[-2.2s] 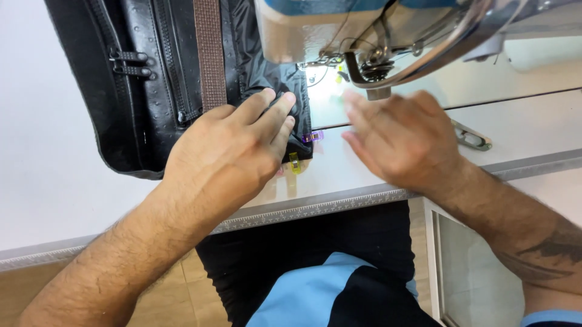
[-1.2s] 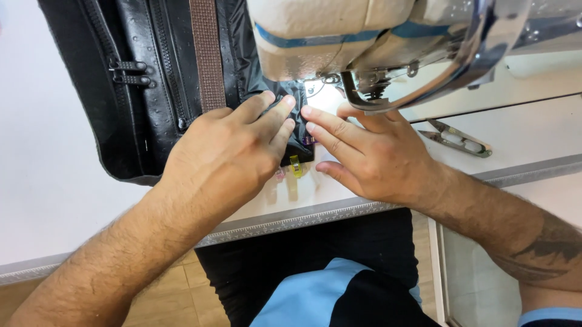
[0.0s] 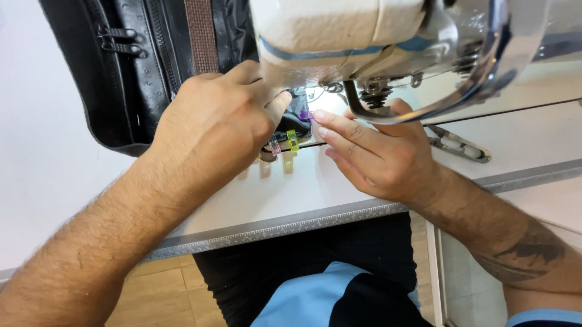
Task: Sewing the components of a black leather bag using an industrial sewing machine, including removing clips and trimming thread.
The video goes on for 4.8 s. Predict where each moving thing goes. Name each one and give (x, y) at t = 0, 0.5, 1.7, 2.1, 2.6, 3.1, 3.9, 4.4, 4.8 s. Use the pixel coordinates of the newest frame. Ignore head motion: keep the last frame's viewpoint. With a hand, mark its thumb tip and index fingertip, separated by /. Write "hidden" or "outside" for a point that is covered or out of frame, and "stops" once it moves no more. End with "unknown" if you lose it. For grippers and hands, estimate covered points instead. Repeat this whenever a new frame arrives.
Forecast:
black leather bag: (164, 59) (162, 43) (157, 42) (150, 47) (149, 50) (147, 52) (143, 51) (141, 53) (140, 58)
purple sewing clip: (306, 115) (302, 101) hidden hidden hidden hidden hidden hidden (332, 77)
yellow-green sewing clip: (292, 140) (286, 127) (283, 129) (284, 127) (288, 121) (287, 112) (286, 104) (284, 98) (285, 97)
clear pink sewing clip: (275, 147) (267, 131) hidden hidden (271, 131) (270, 122) (268, 116) (269, 111) (272, 109)
left hand: (253, 114)/(250, 124) (240, 93)/(242, 103) (285, 116)/(263, 105) (281, 114)/(261, 88) (291, 100)/(262, 95) (286, 94)/(249, 80) (279, 93)/(253, 59) (286, 80)/(249, 63) (294, 77)/(244, 68)
right hand: (323, 142)/(320, 128) (322, 143)/(314, 119) (319, 150)/(309, 124) (321, 147)/(306, 119) (317, 144)/(308, 110) (319, 146)/(313, 120) (309, 154)/(301, 114) (312, 152)/(309, 128) (315, 146)/(310, 125)

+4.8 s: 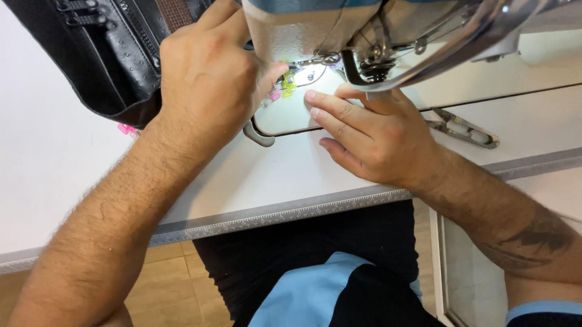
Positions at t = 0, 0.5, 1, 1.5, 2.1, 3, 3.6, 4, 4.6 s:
black leather bag: (136, 38) (134, 35) (133, 35) (124, 17) (147, 3) stops
yellow-green sewing clip: (288, 81) (288, 79) (289, 79) (287, 70) (296, 62) stops
clear pink sewing clip: (275, 94) (274, 92) (276, 90) (273, 80) (284, 71) stops
orange sewing clip: hidden hidden hidden (257, 92) (264, 80) stops
left hand: (298, 59)/(245, 50) (305, 63)/(244, 56) (305, 65)/(247, 48) (260, 43)/(247, 34) (266, 71)/(228, 20) (383, 166)/(408, 161) (349, 201)/(365, 194) (345, 239)/(356, 232) (350, 280)/(355, 274)
right hand: (319, 131)/(314, 109) (321, 130)/(313, 109) (323, 128)/(316, 110) (325, 129)/(319, 115) (403, 203)/(410, 213) (459, 162)/(453, 164) (450, 155)/(446, 157) (445, 167)/(443, 167) (419, 173)/(422, 172)

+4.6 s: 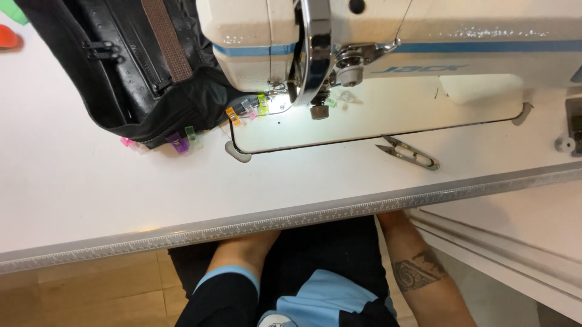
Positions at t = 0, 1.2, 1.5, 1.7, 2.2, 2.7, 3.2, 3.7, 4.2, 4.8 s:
black leather bag: (141, 68) (105, 122) (114, 140) (117, 145) (121, 148) (127, 151) (127, 147) (133, 143) stops
yellow-green sewing clip: (263, 103) (267, 114) (269, 112) (266, 113) (267, 113) (268, 115) hidden hidden hidden (293, 112)
clear pink sewing clip: (249, 109) (261, 128) (267, 129) stops
orange sewing clip: (233, 116) (256, 144) (263, 144) stops
translucent green sewing clip: (191, 135) (236, 180) (253, 186) stops
left hand: (325, 310)/(331, 304) (225, 110)/(210, 128) (233, 122)/(222, 106) (232, 125)/(226, 103) (235, 125)/(249, 113) (227, 131)/(253, 108) (224, 128)/(255, 115) (231, 127)/(258, 113) (227, 123)/(254, 112) (226, 124)/(255, 113)
right hand: (382, 201)/(385, 200) (299, 162)/(298, 140) (305, 152)/(299, 120) (304, 146)/(326, 118) (295, 147)/(328, 143) (287, 158)/(276, 131) (295, 149)/(299, 129) (289, 153)/(271, 132) (304, 147)/(311, 130) (303, 144)/(311, 126)

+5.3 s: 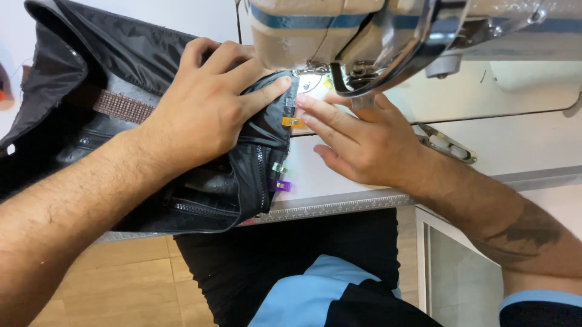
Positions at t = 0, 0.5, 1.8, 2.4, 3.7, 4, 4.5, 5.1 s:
black leather bag: (145, 123) (168, 153) (174, 159) (179, 155) (175, 158) (177, 152) (180, 154) (181, 157)
orange sewing clip: (292, 122) (304, 118) (304, 110) hidden (334, 83) stops
translucent green sewing clip: (280, 169) (303, 165) (309, 158) stops
left hand: (256, 98)/(284, 80) (252, 104)/(284, 78) (261, 138)/(286, 114) (253, 135)/(282, 116) (258, 143)/(262, 135) (224, 158)/(225, 162) (195, 180)/(204, 149) (129, 156)/(126, 167)
right hand: (313, 140)/(304, 115) (334, 115)/(357, 120) (326, 129)/(311, 123) (317, 142)/(318, 135) (318, 144)/(299, 137) (320, 148)/(299, 141) stops

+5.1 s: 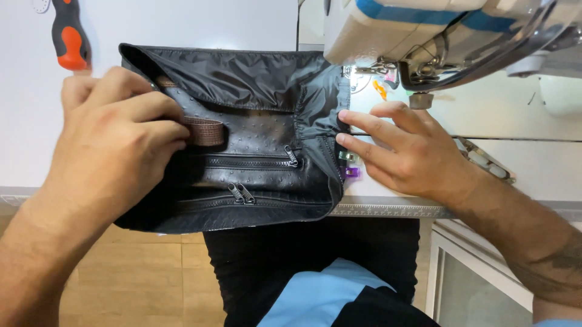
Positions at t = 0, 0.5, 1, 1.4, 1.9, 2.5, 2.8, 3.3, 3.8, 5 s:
black leather bag: (232, 138) (229, 141) (232, 132) (231, 120) (226, 123) (228, 105) (229, 99) (230, 98) (228, 87) (233, 82)
translucent green sewing clip: (347, 155) (347, 155) (347, 155) (342, 156) (342, 153) (346, 133) (345, 130) (342, 130) (343, 117) (340, 111)
left hand: (186, 131)/(182, 140) (178, 133)/(177, 157) (325, 145)/(336, 133) (317, 140)/(330, 128) (318, 135)/(333, 125) (317, 117)/(336, 106) (311, 109)/(332, 102) (316, 112)/(332, 102) (321, 101)/(334, 90) (332, 112)/(338, 107)
right hand: (359, 148)/(344, 139) (359, 150)/(343, 140) (359, 147)/(343, 138) (363, 143)/(357, 132) (359, 144)/(349, 127) (361, 138)/(358, 111) (378, 131)/(374, 108) (362, 144)/(352, 122) (361, 138)/(355, 110) (362, 143)/(351, 108)

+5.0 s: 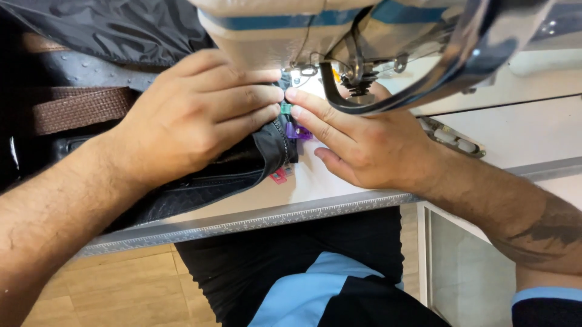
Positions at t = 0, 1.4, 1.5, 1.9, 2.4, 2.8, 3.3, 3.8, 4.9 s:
black leather bag: (136, 104) (131, 97) (131, 98) (137, 101) (142, 104) (140, 100) (137, 102) (138, 102) (128, 89)
translucent green sewing clip: (286, 109) (289, 93) (286, 90) (286, 86) (291, 79) (291, 75) (292, 81) (293, 80) (302, 80)
left hand: (268, 121)/(276, 111) (265, 89)/(263, 89) (265, 88)/(257, 89) (266, 87)/(251, 96) (261, 78)/(261, 85) (260, 80)/(266, 73) (265, 92)/(268, 80) (265, 87)/(269, 81) (251, 85)/(254, 87)
right hand: (316, 142)/(295, 106) (314, 136)/(302, 99) (317, 141)/(305, 117) (320, 129)/(308, 104) (351, 124)/(343, 94) (347, 118)/(345, 85) (348, 120)/(345, 89) (346, 115)/(339, 93) (326, 110)/(311, 87)

